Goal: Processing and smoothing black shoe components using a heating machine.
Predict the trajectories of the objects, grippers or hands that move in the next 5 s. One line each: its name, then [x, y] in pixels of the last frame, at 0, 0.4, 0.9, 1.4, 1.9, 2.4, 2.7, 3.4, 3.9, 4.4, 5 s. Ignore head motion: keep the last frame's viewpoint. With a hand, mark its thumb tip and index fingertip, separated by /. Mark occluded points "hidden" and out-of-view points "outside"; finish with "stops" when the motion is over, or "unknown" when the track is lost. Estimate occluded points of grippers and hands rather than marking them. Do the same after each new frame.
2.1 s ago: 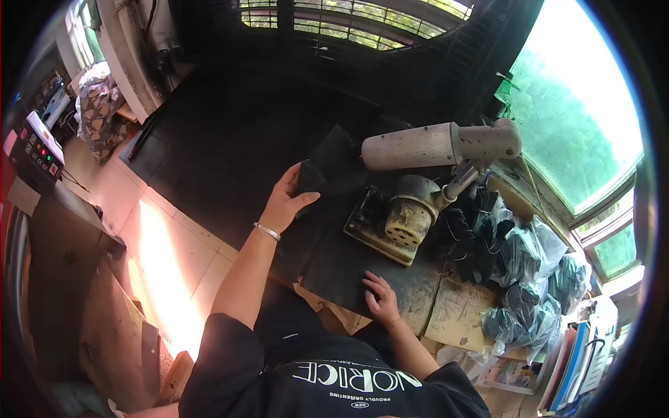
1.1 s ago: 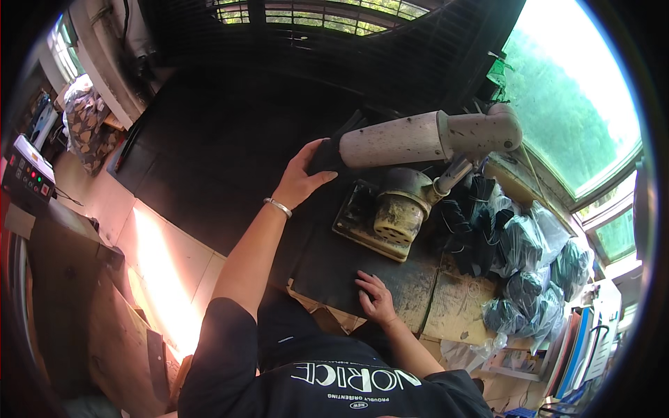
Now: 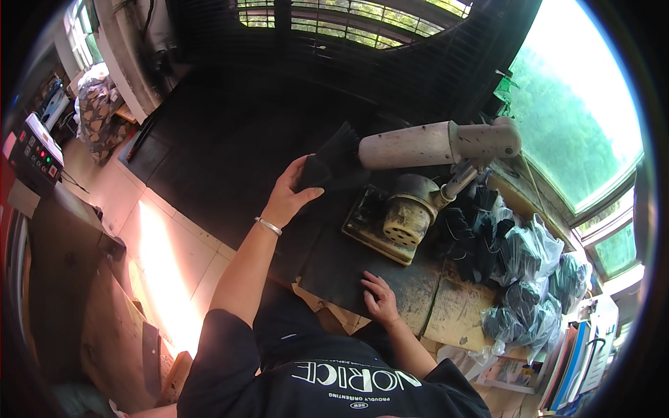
stack of black shoe pieces: [332, 162] [327, 165] [341, 161] [346, 159] [342, 165] [330, 167] [328, 170] [344, 165] [346, 165] [343, 173] [334, 175]
left hand: [323, 193]/[316, 159] [315, 199]/[308, 162] [337, 188]/[330, 153] [350, 183]/[347, 148] [335, 192]/[330, 156] [320, 199]/[314, 163] [318, 202]/[312, 166] [345, 187]/[338, 153] [351, 186]/[346, 152] [337, 196]/[333, 161] [323, 208]/[317, 170]

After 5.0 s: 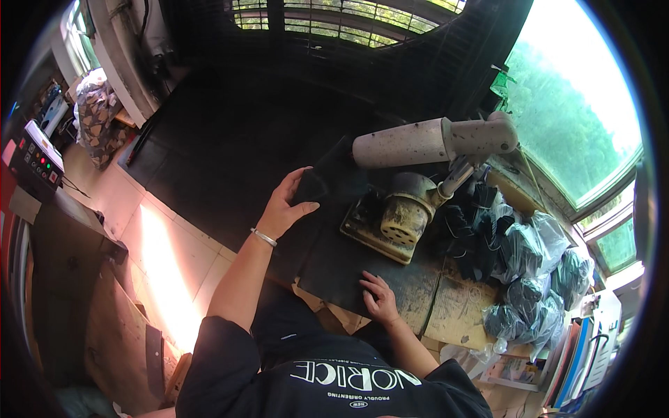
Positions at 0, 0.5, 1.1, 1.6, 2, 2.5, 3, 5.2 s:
stack of black shoe pieces: [329, 176] [336, 180] [345, 172] [346, 176] [341, 180] [331, 185] stops
left hand: [319, 208]/[313, 170] [323, 208]/[317, 171] [346, 189]/[340, 155] [343, 193]/[341, 159] [333, 201]/[331, 165] [317, 213]/[314, 175] stops

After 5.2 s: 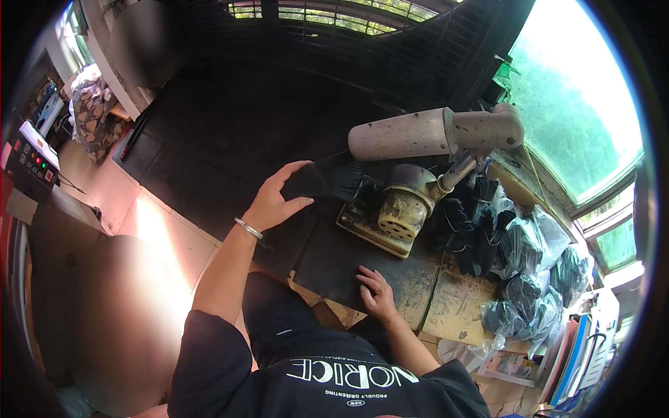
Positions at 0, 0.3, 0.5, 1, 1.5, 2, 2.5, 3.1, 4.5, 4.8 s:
stack of black shoe pieces: [322, 179] [326, 176] [334, 169] [325, 175] [323, 208] [306, 184] [312, 152] [314, 156] [326, 191] [336, 213]
left hand: [310, 203]/[311, 166] [316, 196]/[318, 158] [326, 188]/[330, 149] [314, 198]/[316, 160] [295, 240]/[296, 195] [277, 203]/[287, 190] [284, 172]/[299, 161] [288, 175]/[302, 164] [292, 204]/[310, 192] [307, 223]/[317, 205]

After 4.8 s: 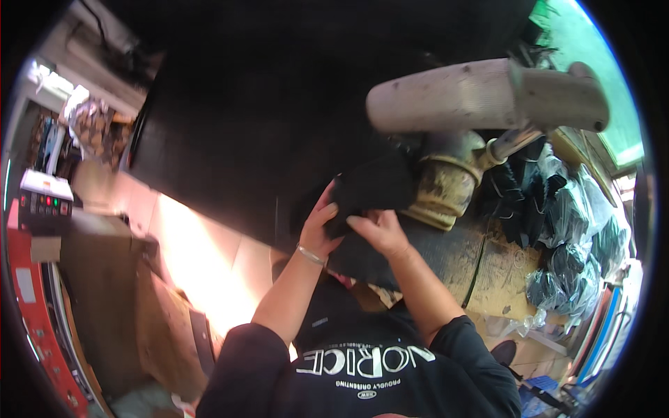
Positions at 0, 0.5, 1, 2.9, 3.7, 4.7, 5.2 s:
stack of black shoe pieces: [368, 190] [365, 220] [293, 200] [449, 267] [428, 253] [431, 245] [433, 248]
smaller stack of black shoe pieces: [295, 214] [295, 214] [283, 226] hidden hidden hidden hidden
left hand: [335, 207]/[344, 181] [351, 250]/[338, 213] [280, 206]/[282, 197] [427, 296]/[435, 239] [403, 267]/[428, 218] [412, 270]/[413, 212] [411, 270]/[424, 216]
right hand: [356, 216]/[352, 188] [350, 239]/[350, 210] [286, 200]/[295, 192] [438, 292]/[432, 275] [428, 278]/[451, 231] [440, 262]/[468, 234] [433, 272]/[459, 228]

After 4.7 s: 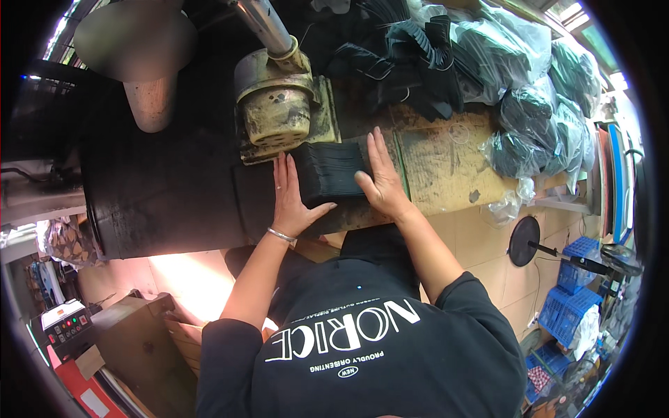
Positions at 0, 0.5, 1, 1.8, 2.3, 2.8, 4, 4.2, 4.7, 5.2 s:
stack of black shoe pieces: [330, 171] [336, 173] [340, 173] [338, 168] [342, 164] [338, 165] [341, 175] [309, 191] [186, 139] [168, 119]
left hand: [333, 205]/[289, 153] [331, 205]/[301, 150] [333, 203]/[306, 149] [337, 195]/[303, 146] [337, 193]/[309, 153] [336, 194]/[311, 148] [328, 208]/[311, 158] [306, 228]/[287, 188] [204, 154]/[177, 152] [194, 130]/[161, 128]
right hand: [350, 183]/[367, 138] [355, 195]/[353, 138] [355, 199]/[361, 139] [364, 164]/[367, 138] [367, 193]/[371, 155] [362, 191]/[364, 156] [371, 190]/[348, 141] [350, 197]/[332, 145] [343, 194]/[332, 175] [346, 192]/[335, 174]

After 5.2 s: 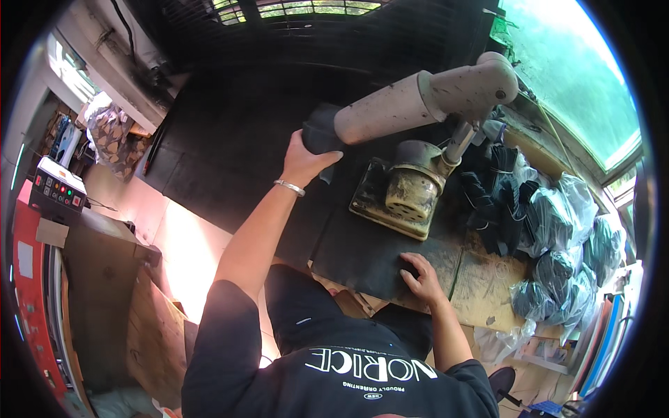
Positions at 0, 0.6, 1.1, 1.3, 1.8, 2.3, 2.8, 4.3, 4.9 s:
stack of black shoe pieces: [322, 131] [337, 245] [405, 259] [400, 262] [383, 266] [388, 272] [398, 269] [409, 265] [410, 302]
thin rubber band: hidden [493, 274] hidden hidden hidden hidden [413, 256] [383, 278] [380, 301]
left hand: [339, 156]/[307, 131] [324, 273]/[329, 240] [397, 275]/[422, 255] [389, 275]/[416, 260] [368, 273]/[396, 265] [376, 281]/[406, 273] [383, 293]/[385, 251] [395, 294]/[387, 249] [378, 320]/[409, 283]
right hand: [404, 274]/[404, 256] [485, 276]/[489, 270] [422, 266]/[419, 266] [413, 262]/[409, 262] [397, 277]/[392, 279] [408, 265]/[403, 269] [440, 294]/[426, 267] [443, 294]/[424, 272] [443, 283]/[430, 253]

